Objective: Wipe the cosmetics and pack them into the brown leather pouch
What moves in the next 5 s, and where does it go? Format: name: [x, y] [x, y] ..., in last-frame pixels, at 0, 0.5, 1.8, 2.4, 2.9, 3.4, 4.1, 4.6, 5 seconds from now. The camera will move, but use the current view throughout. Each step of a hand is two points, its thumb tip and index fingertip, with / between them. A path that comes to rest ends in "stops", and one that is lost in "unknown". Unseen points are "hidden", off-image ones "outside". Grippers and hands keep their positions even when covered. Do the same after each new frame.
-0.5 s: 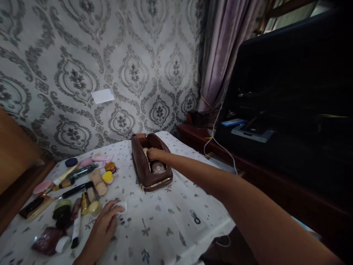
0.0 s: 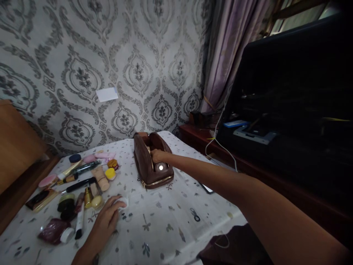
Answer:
white wipe: [124, 202] [124, 202] [96, 199] [39, 192] hidden hidden [111, 194] [120, 192] [116, 195]
round pink jar: [48, 180] [48, 180] [48, 180] [48, 180] [44, 174] [40, 166] [118, 192] [123, 185] [122, 192]
left hand: [118, 209]/[125, 206] [117, 210]/[126, 207] [89, 210]/[101, 202] [34, 194]/[43, 186] unknown

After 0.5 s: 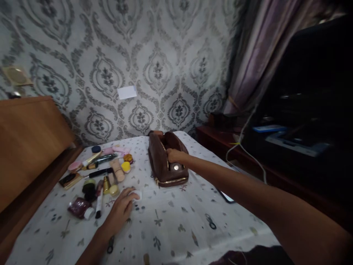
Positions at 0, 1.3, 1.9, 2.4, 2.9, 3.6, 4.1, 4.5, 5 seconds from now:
white wipe: [137, 195] [113, 188] [67, 175] hidden hidden [126, 185] [135, 185] [131, 187] [125, 186]
round pink jar: [74, 166] [74, 166] [74, 166] [72, 160] [69, 153] [132, 185] [137, 179] [136, 186] [133, 182]
left hand: [130, 201]/[139, 200] [106, 196]/[117, 191] [64, 176]/[70, 170] unknown

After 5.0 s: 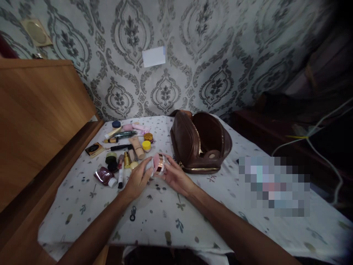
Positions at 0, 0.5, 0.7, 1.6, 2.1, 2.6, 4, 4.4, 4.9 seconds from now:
round pink jar: [158, 164] [162, 161] [158, 164] [153, 172] [152, 171] [153, 176] [155, 172] [159, 170] [164, 159]
left hand: [151, 167]/[153, 158] [155, 174]/[156, 164] [152, 173]/[157, 164] [154, 175]/[155, 160] [160, 180]/[155, 159] [161, 186]/[159, 162] [156, 178]/[154, 159] [154, 175]/[157, 162] [151, 173]/[159, 168]
right hand: [165, 163]/[161, 155] [164, 161]/[164, 153] [158, 170]/[160, 157] [156, 175]/[156, 162] [157, 172]/[152, 164] [158, 169]/[152, 169] [159, 170]/[153, 171] [162, 161]/[155, 170] [165, 159]/[162, 159]

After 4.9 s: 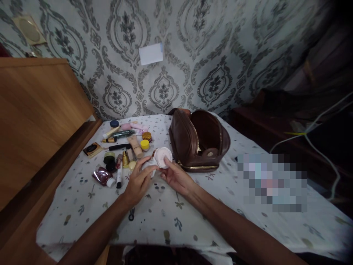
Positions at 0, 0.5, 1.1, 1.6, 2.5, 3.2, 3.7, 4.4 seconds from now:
white wipe: [150, 166] [152, 165] [151, 161] [148, 166] [154, 171] [149, 173] [155, 176] [156, 178]
round pink jar: [162, 158] [154, 164] [155, 167] [157, 161] [163, 168] [195, 141] [199, 115] hidden
left hand: [149, 172]/[157, 167] [148, 171]/[156, 160] [153, 172]/[159, 158] [156, 172]/[146, 152] [158, 179]/[156, 159] [155, 175]/[155, 164] [156, 180]/[156, 170] [156, 182]/[158, 174]
right hand: [163, 158]/[160, 158] [158, 168]/[156, 160] [161, 164]/[159, 166] [162, 160]/[159, 158] [159, 169]/[157, 157] [201, 140]/[197, 136] [199, 112]/[200, 110] [184, 119]/[185, 115]

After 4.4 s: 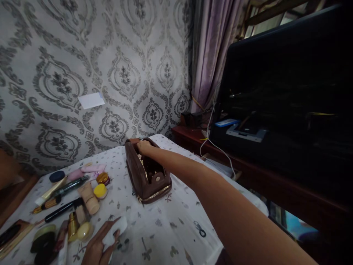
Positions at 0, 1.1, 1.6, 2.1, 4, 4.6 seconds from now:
white wipe: [115, 232] [116, 231] [116, 233] [116, 232] [116, 231] [102, 232]
left hand: [115, 238]/[117, 224] [116, 236]/[120, 222] [115, 237]/[119, 223] [114, 239]/[118, 224] [111, 239]/[117, 222] [108, 231]/[116, 221]

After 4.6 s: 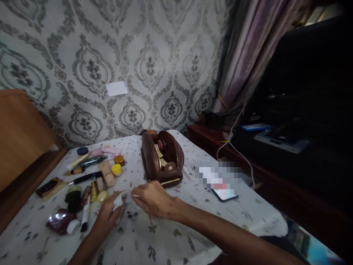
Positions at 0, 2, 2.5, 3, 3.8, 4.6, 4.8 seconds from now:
white wipe: [118, 201] [95, 198] [123, 210] [136, 211] [134, 200] [120, 206] [122, 207]
square gold and black compact: [51, 188] [105, 197] [128, 211] [135, 213] [134, 211] [127, 211] [127, 209]
left hand: [124, 201]/[129, 196] [112, 209]/[110, 188] [118, 221]/[124, 202] [133, 208]/[139, 201] [129, 204]/[132, 198] [113, 211]/[117, 203] [113, 213]/[122, 202]
right hand: [133, 198]/[136, 200] [126, 224]/[128, 181] [131, 231]/[130, 183] [133, 233]/[134, 179] [134, 236]/[135, 179] [132, 233]/[133, 180] [132, 231]/[133, 180]

